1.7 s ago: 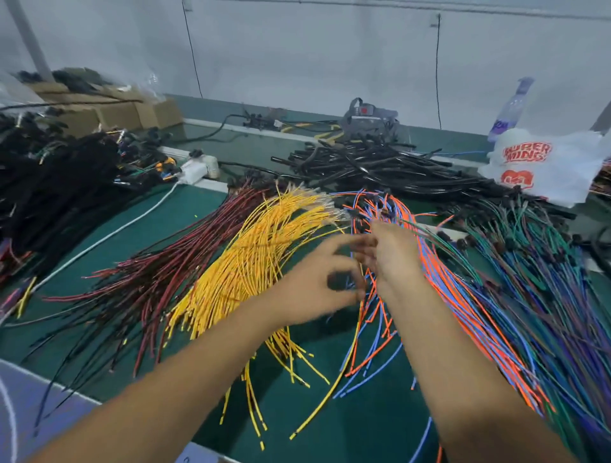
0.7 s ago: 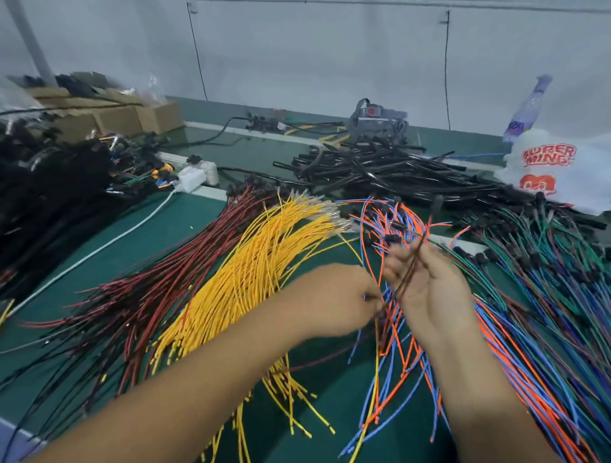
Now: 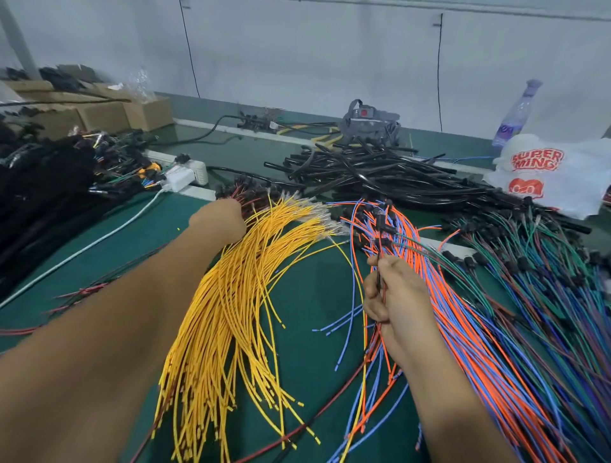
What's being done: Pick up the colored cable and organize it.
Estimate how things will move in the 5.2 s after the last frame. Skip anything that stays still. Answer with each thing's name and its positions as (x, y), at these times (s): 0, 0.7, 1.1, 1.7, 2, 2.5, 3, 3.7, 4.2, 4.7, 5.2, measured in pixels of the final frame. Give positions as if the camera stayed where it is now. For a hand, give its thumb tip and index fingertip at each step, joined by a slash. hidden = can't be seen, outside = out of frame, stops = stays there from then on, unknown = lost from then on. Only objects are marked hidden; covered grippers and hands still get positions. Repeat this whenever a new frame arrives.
bunch of colored wires with connectors: (372, 348) (378, 328) (350, 329) (339, 352) (345, 349) (344, 342) (333, 345) (348, 339) (325, 328) (328, 332) (338, 323)
left hand: (233, 221)/(231, 228) (397, 272)/(416, 275) (373, 251)/(385, 258) (352, 245)/(368, 256) (357, 243)/(380, 246) (347, 249)/(363, 248) (333, 247)/(348, 252) (366, 248)/(383, 253) (309, 242)/(312, 245) (321, 237)/(330, 245) (308, 237)/(318, 243)
right hand: (379, 261)/(369, 265) (392, 262)/(378, 260) (372, 264)/(364, 243) (446, 243)/(439, 241) (415, 223)/(412, 202) (361, 260)/(348, 243) (340, 287)/(345, 299) (363, 241)/(368, 234) (404, 256)/(403, 256) (399, 262)/(407, 270) (410, 242)/(408, 253)

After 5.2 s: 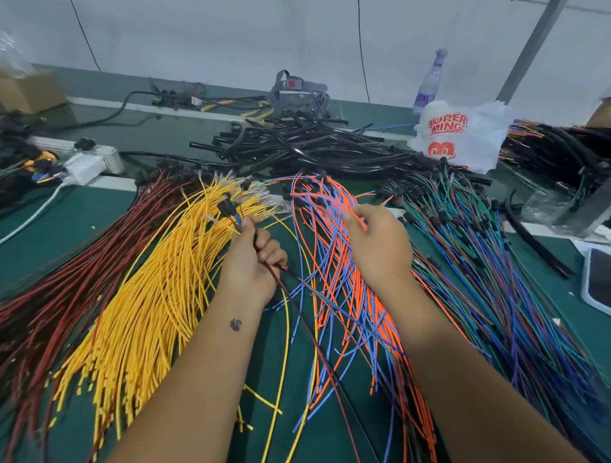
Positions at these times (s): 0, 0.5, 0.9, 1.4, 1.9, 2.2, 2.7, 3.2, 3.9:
bunch of colored wires with connectors: (288, 298) (290, 299) (288, 299) (298, 304) (273, 253) (287, 248) (346, 174) (459, 236) (440, 246)
left hand: (248, 217)/(258, 222) (250, 217)/(263, 221) (262, 215)/(278, 215) (294, 213)/(308, 214) (241, 108)/(249, 127) (287, 88)/(293, 105) (344, 164)/(361, 208) (324, 262)/(313, 264) (302, 257)/(295, 263)
right hand: (348, 210)/(347, 220) (319, 234)/(326, 223) (330, 229)/(332, 219) (300, 202)/(305, 212) (329, 283)/(351, 307) (253, 227)/(296, 247) (333, 148)/(337, 170) (373, 219)/(372, 240) (313, 245)/(312, 247)

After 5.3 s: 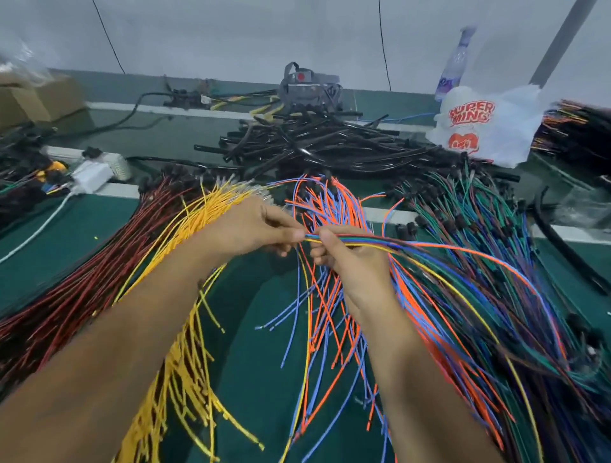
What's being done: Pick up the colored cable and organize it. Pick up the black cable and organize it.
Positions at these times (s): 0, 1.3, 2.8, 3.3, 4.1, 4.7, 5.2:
black cable sleeve: hidden (341, 170) (160, 276) (185, 275) (191, 271) (188, 272) (185, 275)
left hand: (304, 235)/(305, 234) (318, 169)/(337, 156) (280, 236)/(282, 229) (302, 243)/(303, 249) (298, 240)/(300, 234) (307, 248)/(303, 242) (303, 246)/(310, 237)

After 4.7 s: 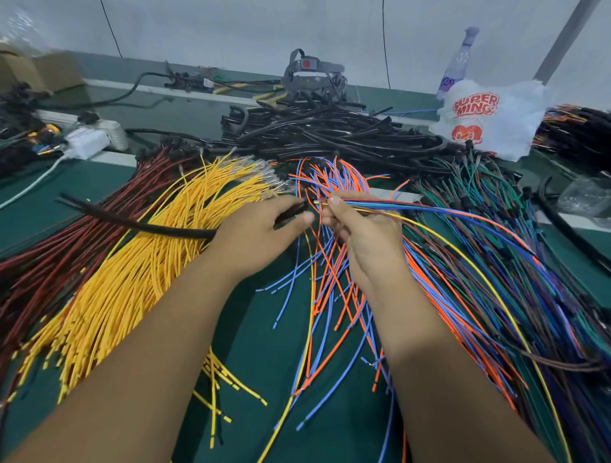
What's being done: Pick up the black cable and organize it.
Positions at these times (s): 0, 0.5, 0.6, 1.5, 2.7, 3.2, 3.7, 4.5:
bunch of colored wires with connectors: (453, 221) (452, 219) (451, 220) (445, 238) hidden hidden (397, 230) (394, 216)
black cable sleeve: (186, 233) (183, 235) (183, 235) (180, 229) (174, 241) (190, 249) (190, 249) (192, 241)
left hand: (312, 214)/(308, 211) (309, 212)/(316, 205) (307, 210)/(316, 199) (298, 213)/(307, 200) (301, 207)/(291, 216) (320, 208)/(321, 202) (326, 227)/(320, 217) (314, 224)/(313, 218)
right hand: (329, 202)/(330, 200) (324, 204)/(323, 202) (321, 205)/(321, 204) (313, 202)/(307, 219) unknown

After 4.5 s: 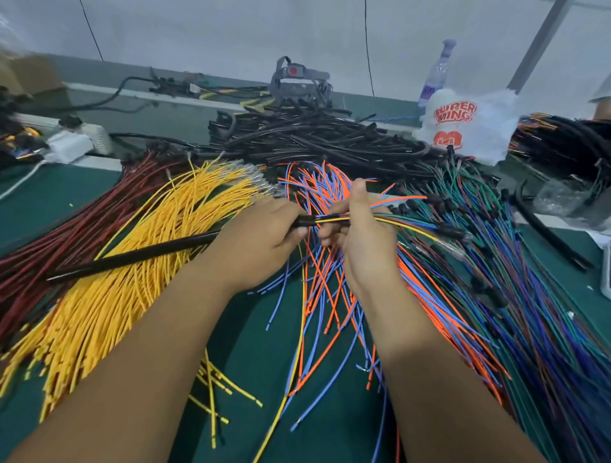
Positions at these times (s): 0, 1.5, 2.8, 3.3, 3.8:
bunch of colored wires with connectors: (382, 218) (372, 220) (346, 204) (324, 215) (327, 215)
black cable sleeve: (181, 244) (179, 265) (184, 259) (171, 263) (163, 266)
left hand: (305, 226)/(303, 220) (320, 224)/(319, 215) (313, 213)/(319, 217) (320, 226)/(321, 211) (307, 226)/(307, 217)
right hand: (357, 185)/(341, 206) (333, 190)/(330, 215) (347, 177)/(338, 184) (332, 190)/(306, 203) (345, 186)/(336, 190)

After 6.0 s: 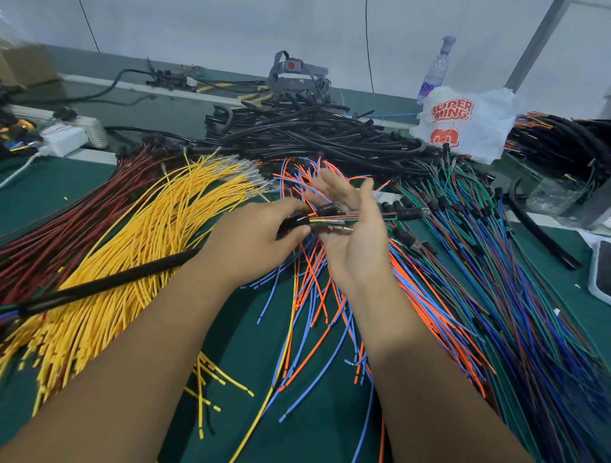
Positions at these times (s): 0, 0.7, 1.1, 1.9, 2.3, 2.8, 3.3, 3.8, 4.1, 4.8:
bunch of colored wires with connectors: hidden (329, 219) (301, 193) (303, 196) (302, 195) (294, 191) (303, 190) (355, 183) (340, 167) hidden
black cable sleeve: (167, 263) (174, 268) (152, 274) (153, 275) (157, 270) (154, 265) (166, 258) (236, 217) (187, 204) hidden
left hand: (309, 225)/(310, 207) (320, 227)/(320, 207) (281, 196)/(263, 212) (289, 200)/(277, 223) (290, 203)/(285, 204) (277, 198)/(275, 193) (282, 206)/(289, 191) (265, 212)/(254, 222) (161, 212)/(163, 236) outside

